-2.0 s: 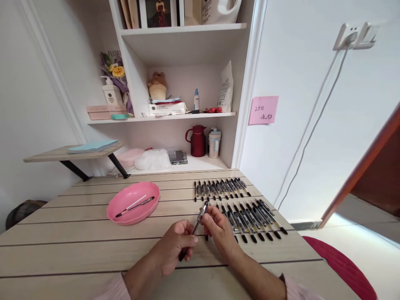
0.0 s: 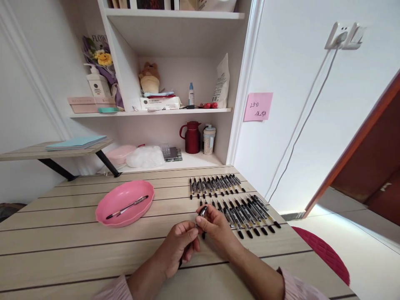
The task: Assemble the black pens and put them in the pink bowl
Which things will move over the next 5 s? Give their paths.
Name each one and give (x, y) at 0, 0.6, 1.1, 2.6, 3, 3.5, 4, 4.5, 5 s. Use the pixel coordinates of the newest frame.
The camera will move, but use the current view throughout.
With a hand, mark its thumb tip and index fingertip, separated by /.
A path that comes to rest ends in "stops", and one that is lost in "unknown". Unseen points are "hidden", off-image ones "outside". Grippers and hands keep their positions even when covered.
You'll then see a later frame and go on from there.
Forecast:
black pen: (191, 238) (193, 236) (192, 239) (174, 230) (171, 226) (169, 224) (171, 225) stops
clear pen cap with black clip: (202, 213) (203, 215) (200, 216) (199, 208) (190, 216) (190, 216) (195, 214) stops
small silver pen tip: hidden hidden hidden (181, 202) (176, 199) (173, 198) (175, 199) stops
left hand: (199, 228)/(200, 235) (200, 229)/(202, 236) (200, 228)/(201, 234) (181, 218)/(185, 214) (177, 214)/(181, 210) (176, 212)/(179, 209) (177, 213)/(180, 209) stops
right hand: (198, 218)/(198, 213) (199, 216)/(199, 212) (202, 211)/(201, 210) (203, 211)/(199, 207) (197, 214)/(186, 217) (197, 219)/(191, 226) (196, 211)/(194, 210) (201, 215)/(201, 216) (202, 231)/(209, 236)

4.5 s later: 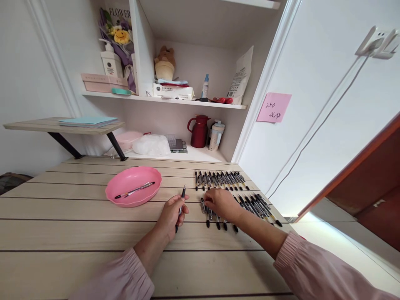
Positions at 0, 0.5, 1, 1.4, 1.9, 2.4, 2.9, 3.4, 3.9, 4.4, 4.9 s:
black pen: (181, 209) (181, 210) (191, 215) (191, 216) (192, 218) (190, 218) (191, 220) (187, 215) stops
small silver pen tip: (185, 186) (186, 187) (201, 194) (201, 194) (201, 198) (201, 195) (200, 189) (208, 209) (205, 214) (203, 215) (203, 217)
left hand: (186, 199)/(189, 198) (187, 200)/(189, 198) (199, 206)/(201, 210) (199, 206)/(201, 209) (200, 207)/(202, 210) (199, 206)/(200, 210) (200, 208)/(201, 212) (193, 202)/(196, 204) (193, 203)/(196, 205) (194, 203)/(197, 205) (193, 203)/(195, 203)
right hand: (207, 204)/(207, 206) (208, 219)/(214, 225) (202, 193)/(203, 199) (202, 190)/(200, 197) (201, 193)/(200, 198) (200, 191)/(198, 194) (206, 185)/(203, 185) (208, 209)/(209, 212) (209, 216)/(207, 218) stops

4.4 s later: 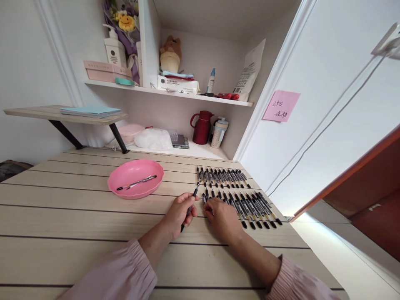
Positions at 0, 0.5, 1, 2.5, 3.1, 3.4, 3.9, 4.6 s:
black pen: (189, 209) (188, 209) (188, 209) (199, 219) (195, 216) (197, 214) (202, 211) (201, 206)
left hand: (196, 198)/(199, 200) (196, 197)/(197, 197) (195, 196)/(196, 199) (205, 205)/(204, 208) (199, 204)/(199, 204) (198, 203)/(198, 199) (200, 197)/(199, 194) (199, 202)/(199, 192)
right hand: (208, 211)/(208, 213) (209, 212)/(209, 213) (204, 212)/(204, 214) (217, 230)/(208, 221) (217, 230)/(209, 226) (215, 228)/(210, 228) (217, 231)/(212, 233) (219, 233)/(212, 234)

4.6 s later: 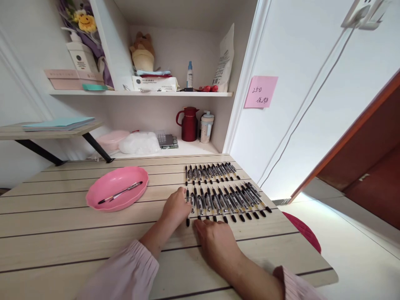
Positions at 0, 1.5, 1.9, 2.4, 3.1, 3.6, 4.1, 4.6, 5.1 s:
black pen: (121, 193) (128, 190) (160, 194) (190, 213) (182, 217) (164, 197) stops
clear pen cap with black clip: (136, 185) (133, 187) (171, 178) (197, 190) (207, 181) (191, 160) (180, 172) hidden hidden
small silver pen tip: hidden hidden hidden hidden (192, 188) (167, 175) stops
left hand: (186, 204)/(186, 193) (119, 196)/(119, 197) (158, 197)/(158, 191) (197, 207)/(193, 211) (188, 206)/(192, 201) (169, 188)/(171, 184) (168, 188)/(169, 185) stops
right hand: (206, 234)/(200, 236) (204, 223)/(200, 229) (197, 204)/(190, 205) (194, 186)/(193, 196) (211, 174)/(205, 175) (187, 162)/(187, 162) (181, 171)/(182, 167) (177, 169)/(179, 165) (163, 172)/(170, 178)

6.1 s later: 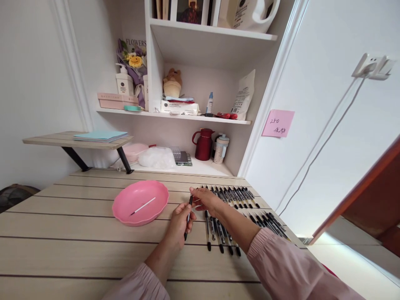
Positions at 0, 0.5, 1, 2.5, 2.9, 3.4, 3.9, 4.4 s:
black pen: (188, 217) (188, 218) (185, 215) (185, 216) (189, 203) (193, 194) stops
small silver pen tip: (192, 193) (191, 195) (198, 182) (207, 201) hidden hidden hidden hidden
left hand: (193, 205)/(192, 208) (192, 205)/(193, 208) (188, 203)/(191, 204) (188, 205)/(189, 203) (192, 194)/(191, 196) (196, 185)/(193, 184) unknown
right hand: (190, 190)/(193, 197) (189, 192)/(191, 198) (198, 185)/(196, 186) (211, 203)/(209, 205) (212, 253)/(211, 257) (214, 260)/(212, 261) stops

